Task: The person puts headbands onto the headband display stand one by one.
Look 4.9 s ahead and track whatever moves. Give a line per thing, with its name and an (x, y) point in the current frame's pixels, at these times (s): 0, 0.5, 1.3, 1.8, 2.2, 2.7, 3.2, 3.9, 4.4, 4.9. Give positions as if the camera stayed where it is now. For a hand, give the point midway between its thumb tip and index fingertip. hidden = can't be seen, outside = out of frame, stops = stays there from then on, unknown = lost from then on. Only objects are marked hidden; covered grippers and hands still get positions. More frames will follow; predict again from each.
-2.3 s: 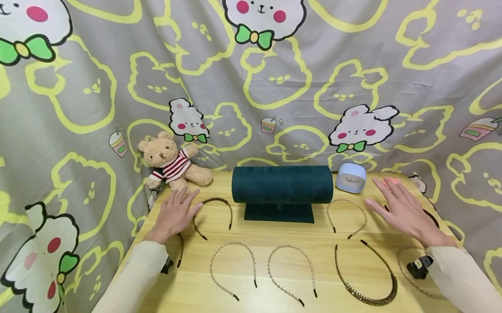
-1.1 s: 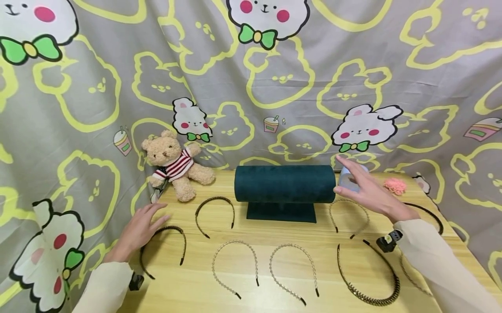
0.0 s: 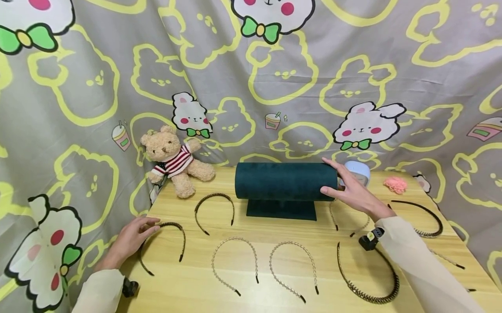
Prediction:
dark bronze toothed headband: (162, 243) (161, 241) (160, 240) (161, 237) (161, 235) (164, 238) (162, 234) (159, 225) (172, 213) (194, 199)
left hand: (158, 226) (157, 229) (150, 226) (148, 225) (148, 222) (150, 227) (146, 221) (148, 209) (161, 197) (184, 181)

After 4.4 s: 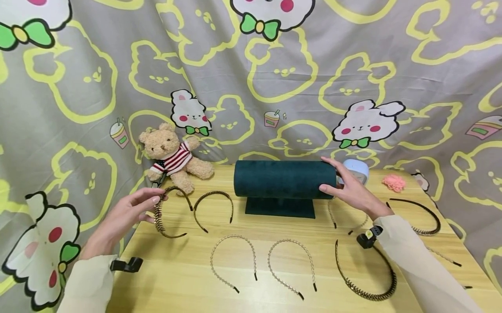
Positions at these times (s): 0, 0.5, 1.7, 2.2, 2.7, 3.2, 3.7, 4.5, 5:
dark bronze toothed headband: (169, 211) (190, 196) (229, 179) (234, 181) (237, 180) (237, 180) (242, 180) (261, 181) (270, 182)
left hand: (159, 195) (183, 179) (225, 160) (235, 161) (239, 159) (238, 167) (242, 168) (262, 169) (272, 169)

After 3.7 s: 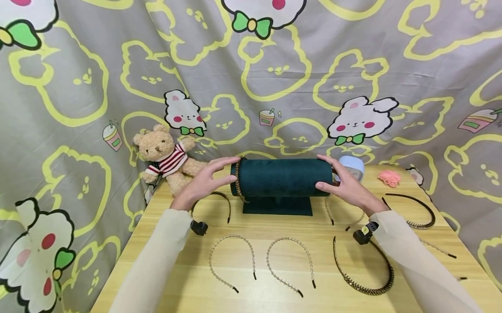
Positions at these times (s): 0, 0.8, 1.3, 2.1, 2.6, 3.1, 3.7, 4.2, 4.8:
dark bronze toothed headband: (238, 180) (257, 181) (266, 181) (278, 181) stops
left hand: (237, 168) (257, 169) (267, 168) (279, 169) (257, 170) (229, 182) (221, 214) (226, 238) (231, 239)

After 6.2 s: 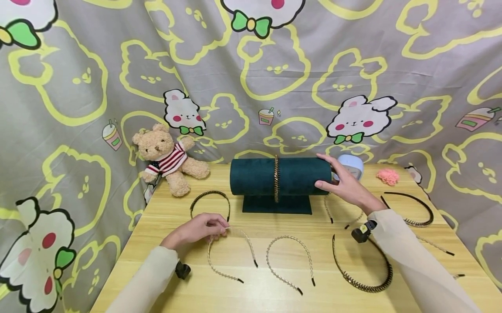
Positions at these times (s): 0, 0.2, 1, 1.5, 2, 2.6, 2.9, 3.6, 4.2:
thin pearl beaded headband: (231, 251) (230, 249) (227, 243) (222, 235) (213, 219) (211, 196) (213, 186) (224, 177) (232, 178)
left hand: (226, 231) (225, 229) (214, 225) (212, 215) (204, 203) (201, 178) (208, 169) (223, 158) (233, 159)

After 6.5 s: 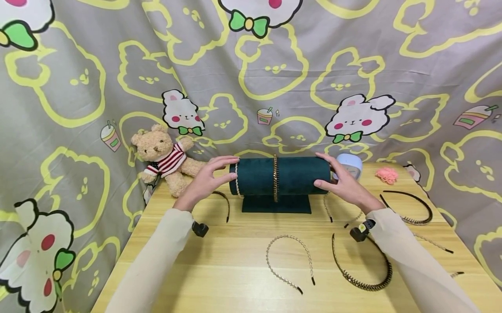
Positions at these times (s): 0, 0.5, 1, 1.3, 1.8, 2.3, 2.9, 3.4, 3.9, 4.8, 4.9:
thin pearl beaded headband: (238, 178) (247, 178) (256, 178) (259, 178) (265, 178) stops
left hand: (237, 167) (248, 168) (258, 168) (262, 167) (268, 168) (271, 168) (271, 167) (244, 160) (218, 170) (206, 194) (206, 195)

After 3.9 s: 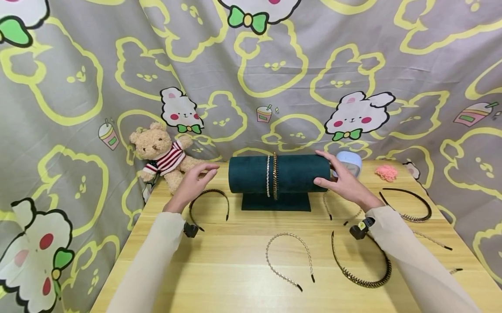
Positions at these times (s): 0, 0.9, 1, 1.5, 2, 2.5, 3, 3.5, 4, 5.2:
left hand: (217, 168) (205, 193) (206, 194) (205, 196) (205, 195) (202, 195) (200, 196) (198, 200) (195, 202) (192, 184)

